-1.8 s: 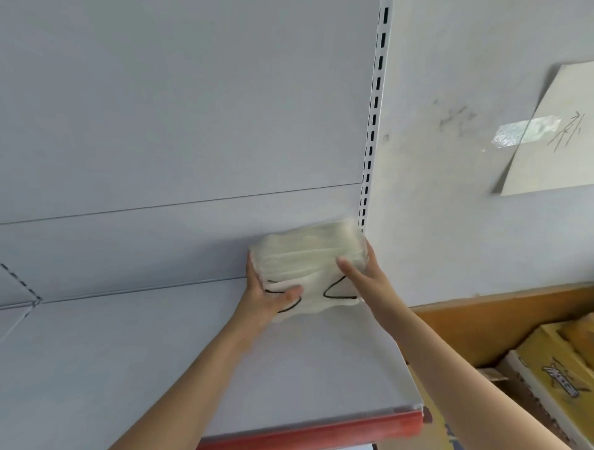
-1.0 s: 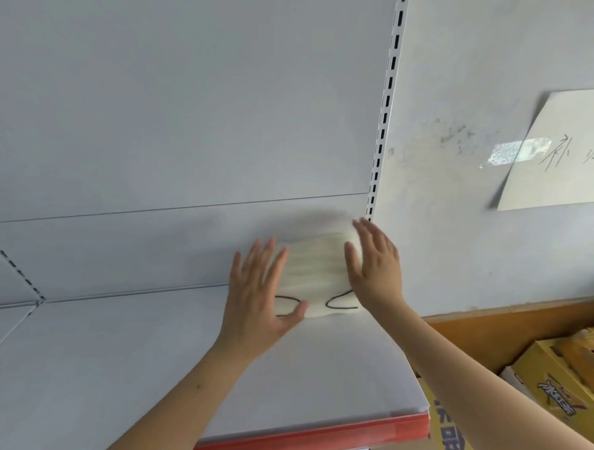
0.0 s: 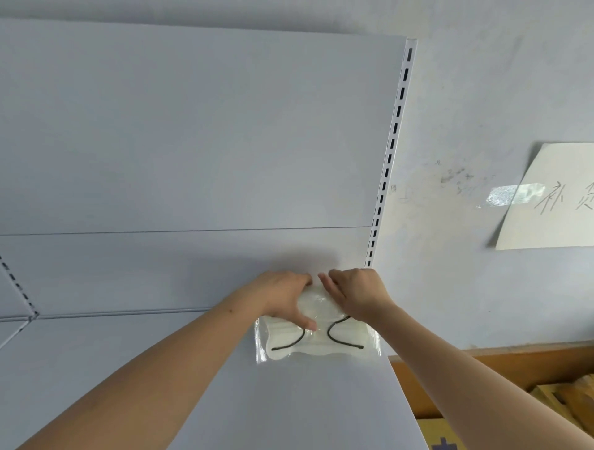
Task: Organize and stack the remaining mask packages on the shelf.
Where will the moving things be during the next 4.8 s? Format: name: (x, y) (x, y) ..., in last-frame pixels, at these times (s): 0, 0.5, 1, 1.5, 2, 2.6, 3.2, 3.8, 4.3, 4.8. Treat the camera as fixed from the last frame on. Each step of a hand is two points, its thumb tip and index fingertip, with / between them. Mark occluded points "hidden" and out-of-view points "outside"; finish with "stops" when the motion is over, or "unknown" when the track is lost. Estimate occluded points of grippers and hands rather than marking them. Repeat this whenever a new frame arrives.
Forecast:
stack of white masks with black loops: (317, 325) (320, 320) (319, 318) (320, 318) (309, 313) (309, 313) hidden hidden hidden hidden
left hand: (316, 327)/(307, 287) (313, 324)/(283, 261) (270, 286)/(253, 286) (286, 286)/(264, 285) (294, 345)/(250, 305) outside outside outside outside outside
right hand: (321, 276)/(343, 290) (375, 259)/(375, 257) (383, 274)/(367, 282) (383, 276)/(374, 280) (332, 292)/(352, 259) outside outside outside outside outside

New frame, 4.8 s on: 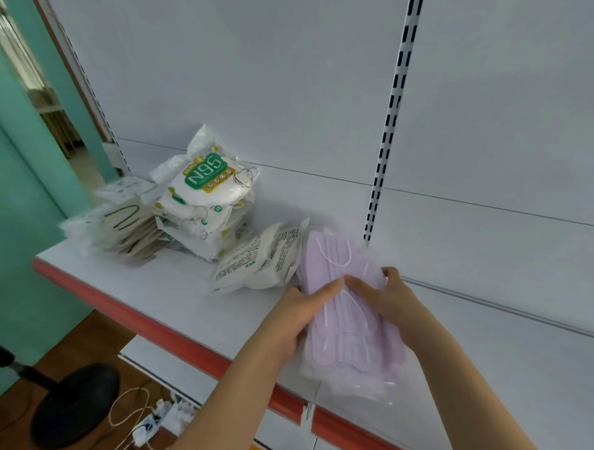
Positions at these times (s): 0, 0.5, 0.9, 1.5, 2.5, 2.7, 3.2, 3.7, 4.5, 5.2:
stack of purple masks: (349, 311) (419, 260) (431, 298) (435, 295) (423, 318) (417, 325) (426, 308) (430, 322) (431, 310) (426, 328)
left hand: (348, 285)/(335, 286) (408, 305)/(384, 249) (425, 333)/(416, 294) (444, 330)/(433, 291) (422, 331)/(444, 285) (391, 332)/(403, 274) (383, 326)/(379, 248) (393, 338)/(382, 256) (395, 334)/(382, 268) (385, 354)/(387, 263)
right hand: (345, 276)/(370, 273) (421, 302)/(457, 234) (436, 325)/(448, 286) (446, 320)/(468, 260) (475, 341)/(494, 262) (464, 344)/(467, 307) (471, 337)/(470, 303) (472, 344)/(482, 290) (479, 355)/(492, 296) (472, 370)/(490, 299)

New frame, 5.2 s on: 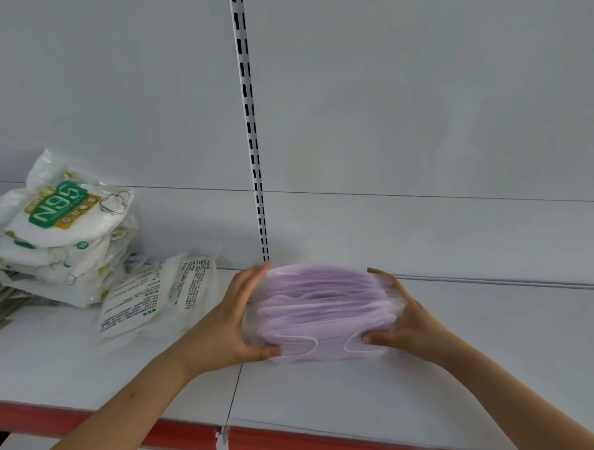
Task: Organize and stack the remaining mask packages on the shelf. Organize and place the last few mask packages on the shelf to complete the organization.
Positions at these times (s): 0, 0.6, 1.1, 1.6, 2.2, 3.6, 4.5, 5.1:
stack of purple masks: (323, 314) (342, 300) outside outside outside outside outside hidden
left hand: (286, 350)/(273, 263) (313, 330)/(317, 301) outside outside outside outside outside outside
right hand: (360, 339)/(368, 272) (383, 328)/(389, 308) outside outside outside outside outside outside

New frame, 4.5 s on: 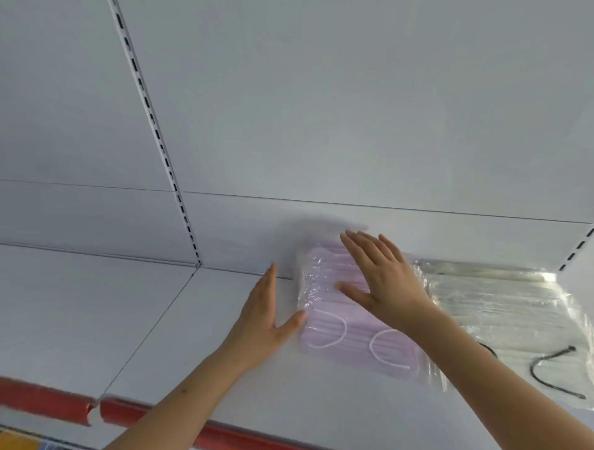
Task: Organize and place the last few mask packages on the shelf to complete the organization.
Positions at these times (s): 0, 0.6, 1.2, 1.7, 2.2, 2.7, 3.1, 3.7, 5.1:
left hand: (304, 309)/(270, 259) (52, 303)/(54, 275) outside outside outside outside outside outside outside
right hand: (335, 280)/(343, 236) (9, 223)/(42, 199) outside outside outside outside outside outside outside

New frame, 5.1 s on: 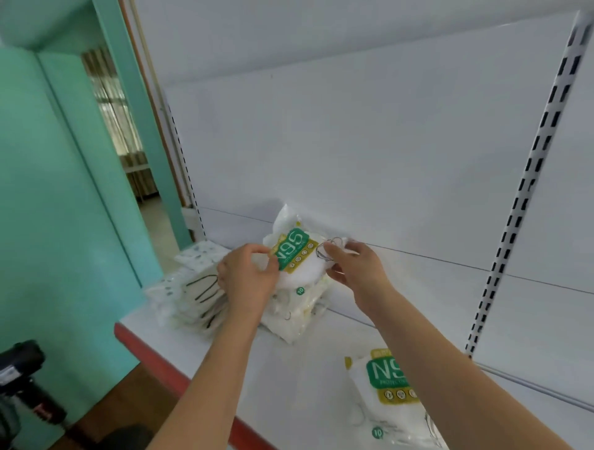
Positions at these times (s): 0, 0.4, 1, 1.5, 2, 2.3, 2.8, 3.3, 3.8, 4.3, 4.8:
N95 mask pack: (385, 431) (385, 431) (421, 449) hidden hidden hidden hidden hidden hidden hidden hidden
N95 mask pack: (390, 382) (390, 382) (427, 437) hidden hidden hidden hidden hidden hidden hidden hidden
N95 mask pack: (297, 251) (397, 349) (422, 369) outside hidden hidden hidden hidden hidden hidden hidden
left hand: (277, 255)/(268, 252) (366, 326)/(343, 317) (399, 366)/(384, 349) outside/(530, 374) unknown
right hand: (323, 245)/(332, 247) (436, 367)/(436, 362) (426, 369)/(415, 362) outside unknown

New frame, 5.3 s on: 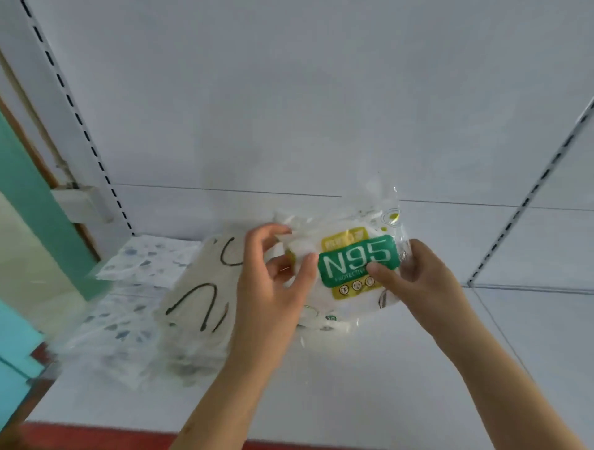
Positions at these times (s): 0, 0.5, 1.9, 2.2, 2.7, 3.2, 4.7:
N95 mask pack: (351, 264) (294, 344) (247, 305) (363, 286) (376, 272) (417, 274) hidden
N95 mask pack: hidden (313, 252) (259, 247) (393, 293) (403, 274) (426, 295) hidden
N95 mask pack: hidden hidden (353, 260) (420, 306) (429, 308) (433, 345) hidden
N95 mask pack: hidden hidden (318, 294) (318, 294) (318, 294) (318, 294) (465, 348)
left hand: (316, 257)/(291, 232) (272, 330)/(267, 309) (259, 320)/(220, 294) (400, 312)/(358, 268) (426, 317)/(368, 257) (420, 353)/(367, 264) (425, 332)/(412, 273)
right hand: (362, 263)/(385, 264) (320, 258)/(338, 268) (381, 256)/(394, 284) (450, 296)/(438, 319) (459, 339)/(438, 322) (447, 356)/(437, 312) (504, 314)/(472, 298)

